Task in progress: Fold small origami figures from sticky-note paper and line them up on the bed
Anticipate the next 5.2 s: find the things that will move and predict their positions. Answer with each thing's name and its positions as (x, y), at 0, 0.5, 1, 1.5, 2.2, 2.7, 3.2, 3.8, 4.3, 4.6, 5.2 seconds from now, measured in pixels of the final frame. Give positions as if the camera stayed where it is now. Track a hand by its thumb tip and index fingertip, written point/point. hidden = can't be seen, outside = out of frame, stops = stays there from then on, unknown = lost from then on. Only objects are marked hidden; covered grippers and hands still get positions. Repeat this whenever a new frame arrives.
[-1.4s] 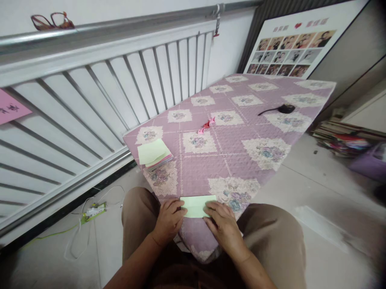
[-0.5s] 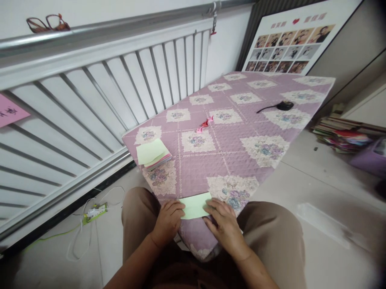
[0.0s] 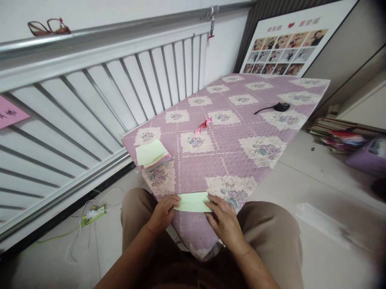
light green folded paper: (194, 202) (195, 204) (192, 207) (188, 203) (188, 203) (189, 203) (187, 203) (190, 203) (192, 200) (197, 200) (197, 210)
left hand: (171, 207)/(179, 208) (184, 215)/(191, 209) (190, 217)/(194, 217) (187, 215)/(187, 218) (187, 212)/(185, 216) (191, 217)/(194, 214) (184, 226)/(190, 216) (191, 218)/(189, 216) (184, 196)/(184, 198) (193, 197)/(189, 198) (189, 210)/(189, 195)
right hand: (210, 213)/(206, 204) (210, 215)/(206, 215) (211, 215)/(204, 209) (204, 206)/(206, 210) (202, 204)/(207, 210) (208, 200)/(206, 198) (199, 228)/(198, 205) (206, 210)/(202, 207) (219, 202)/(216, 195) (204, 226)/(204, 207) (210, 219)/(202, 216)

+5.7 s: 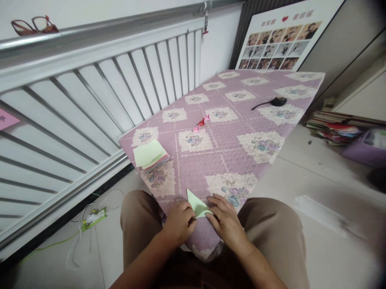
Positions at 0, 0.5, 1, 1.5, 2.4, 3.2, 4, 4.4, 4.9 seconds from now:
left hand: (194, 220)/(196, 219) (193, 215)/(191, 218) (193, 214)/(190, 216) (195, 215)/(197, 208) (195, 232)/(197, 216) (193, 236)/(196, 217) (196, 205)/(202, 199) stops
right hand: (208, 213)/(208, 213) (209, 208)/(213, 214) (208, 207)/(214, 214) (208, 207)/(214, 212) (205, 227)/(198, 216) (198, 210)/(199, 213) (202, 207)/(204, 202) stops

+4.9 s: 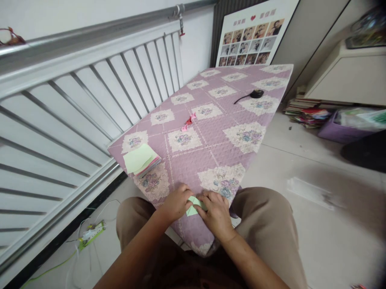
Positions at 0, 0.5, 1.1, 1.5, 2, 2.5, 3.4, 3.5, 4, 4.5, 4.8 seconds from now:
light green folded paper: (193, 206) (193, 206) (193, 207) (191, 199) (186, 204) (185, 204) (187, 234) (186, 235) (185, 236) (189, 238) (193, 254)
left hand: (191, 202)/(195, 198) (190, 202)/(195, 198) (190, 203)/(194, 200) (184, 208)/(180, 193) (185, 213)/(185, 216) (181, 212)/(182, 217) (179, 226)/(183, 226) (182, 226)/(185, 224) (186, 230)/(190, 229) (185, 232)/(181, 205) (185, 244)/(195, 220)
right hand: (196, 204)/(197, 199) (196, 205)/(197, 200) (196, 205)/(198, 203) (198, 202)/(202, 205) (191, 215)/(188, 218) (187, 218)/(184, 221) (195, 231)/(184, 239) (201, 236)/(181, 239) (183, 243)/(182, 246) (187, 244)/(189, 248) (191, 246)/(194, 254)

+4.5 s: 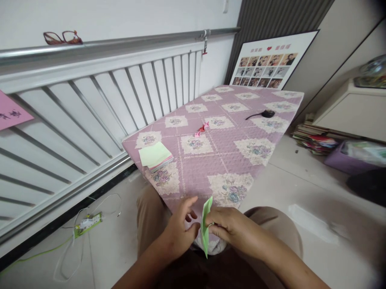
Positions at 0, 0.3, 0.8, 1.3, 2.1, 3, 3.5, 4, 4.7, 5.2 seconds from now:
light green folded paper: (206, 225) (210, 239) (212, 233) (208, 209) (205, 200) (210, 208) (209, 210) (208, 211) (206, 210) (207, 215)
left hand: (199, 222)/(197, 198) (202, 230)/(214, 210) (205, 231)/(204, 229) (196, 213)/(193, 214) (207, 212)/(208, 207) (204, 219)/(202, 226) (199, 214)/(198, 207) (196, 207)/(196, 206) (195, 207)/(191, 206) (199, 211)/(199, 206)
right hand: (205, 229)/(205, 235) (208, 232)/(210, 240) (219, 233)/(221, 234) (215, 212)/(221, 219) (212, 206)/(218, 210) (213, 199)/(214, 206) (213, 198)/(213, 207) (210, 199)/(211, 207) (208, 199)/(207, 205) (207, 197)/(209, 208)

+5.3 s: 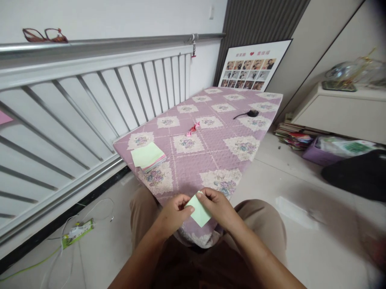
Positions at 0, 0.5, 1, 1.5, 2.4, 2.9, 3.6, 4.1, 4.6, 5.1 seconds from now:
light green folded paper: (200, 210) (193, 201) (194, 204) (189, 199) (197, 200) stops
left hand: (193, 207)/(195, 205) (190, 201)/(191, 201) (193, 201)/(194, 200) (189, 196)/(190, 197) (197, 197)/(195, 195) (194, 211)/(198, 205) (197, 218)/(200, 207) stops
right hand: (197, 193)/(199, 203) (200, 200)/(199, 198) (201, 195)/(203, 205) (193, 207)/(196, 209) (202, 197)/(201, 198) (203, 197)/(199, 192) (202, 196)/(200, 187) (201, 196)/(199, 187) (200, 195)/(199, 190) (203, 198)/(200, 190)

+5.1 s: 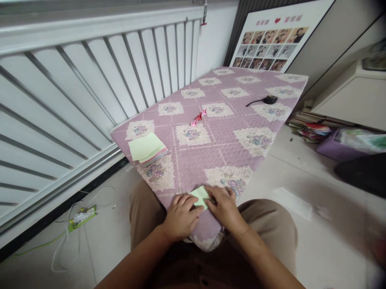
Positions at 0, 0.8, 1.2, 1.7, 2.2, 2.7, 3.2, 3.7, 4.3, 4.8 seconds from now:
left hand: (198, 219)/(205, 208) (191, 195)/(193, 190) (193, 195)/(193, 197) (192, 199)/(194, 199) (193, 203)/(198, 198) (193, 204)/(195, 201) (189, 204)/(192, 197) (199, 209)/(201, 205) (196, 198)/(196, 194) (198, 213)/(204, 206)
right hand: (208, 198)/(204, 189) (208, 198)/(208, 200) (208, 199)/(209, 202) (211, 205)/(206, 203) (216, 211)/(208, 205) (202, 211)/(197, 201) (203, 218)/(196, 205) (209, 223)/(201, 207) (210, 199)/(209, 190) (209, 199)/(206, 191)

